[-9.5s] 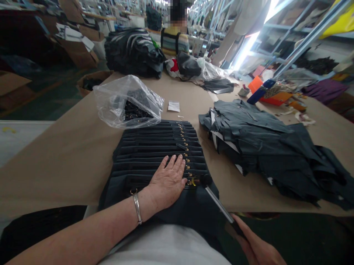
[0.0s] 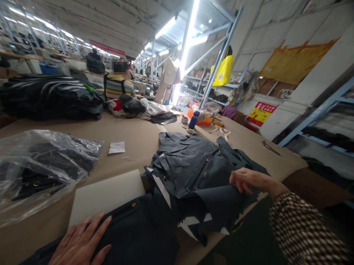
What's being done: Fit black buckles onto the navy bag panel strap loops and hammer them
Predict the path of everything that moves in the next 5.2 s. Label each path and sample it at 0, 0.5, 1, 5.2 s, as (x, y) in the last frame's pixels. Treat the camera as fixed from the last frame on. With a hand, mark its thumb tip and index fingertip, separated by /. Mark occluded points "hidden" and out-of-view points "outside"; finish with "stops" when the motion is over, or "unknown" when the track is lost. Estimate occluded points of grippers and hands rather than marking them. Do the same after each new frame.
navy zippered bag panel: (213, 188) (208, 199) outside hidden
left hand: (105, 246)/(109, 220) (108, 227)/(111, 206) outside unknown
right hand: (230, 173)/(231, 184) (201, 170)/(200, 172) outside (189, 213)/(183, 212)

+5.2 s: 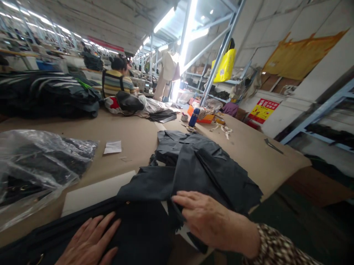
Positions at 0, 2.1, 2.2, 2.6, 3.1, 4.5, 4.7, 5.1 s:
navy zippered bag panel: (202, 180) outside outside hidden hidden outside stops
right hand: (187, 223)/(180, 221) outside outside (50, 252)/(67, 248) outside (168, 173)/(168, 164) (173, 173)/(174, 168) (126, 249)/(112, 243)

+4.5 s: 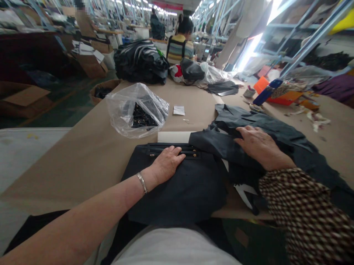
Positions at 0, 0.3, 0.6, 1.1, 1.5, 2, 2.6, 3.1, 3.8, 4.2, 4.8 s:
left hand: (178, 159)/(185, 157) (184, 170)/(185, 156) (182, 167)/(185, 156) (177, 164)/(185, 157) (178, 164)/(185, 157) (178, 164)/(185, 157) (178, 163)/(185, 157) (178, 164)/(185, 157) (175, 162)/(185, 157) stops
right hand: (235, 139)/(236, 132) (237, 142)/(237, 139) (206, 172)/(196, 166) (201, 238)/(185, 222) (187, 178)/(183, 177) (188, 190)/(179, 178) (186, 182)/(183, 182) (187, 185)/(186, 191) (259, 146)/(250, 138) (252, 137)/(252, 141) (239, 148)/(237, 144)

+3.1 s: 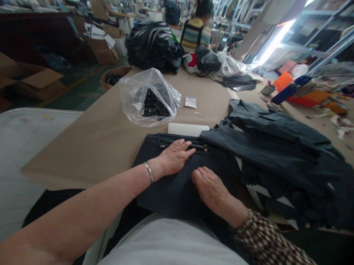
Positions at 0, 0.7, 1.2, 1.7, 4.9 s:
right hand: (197, 179)/(195, 185) (281, 147)/(271, 138) (272, 137)/(271, 141) (255, 148)/(253, 143) (250, 196)/(243, 195)

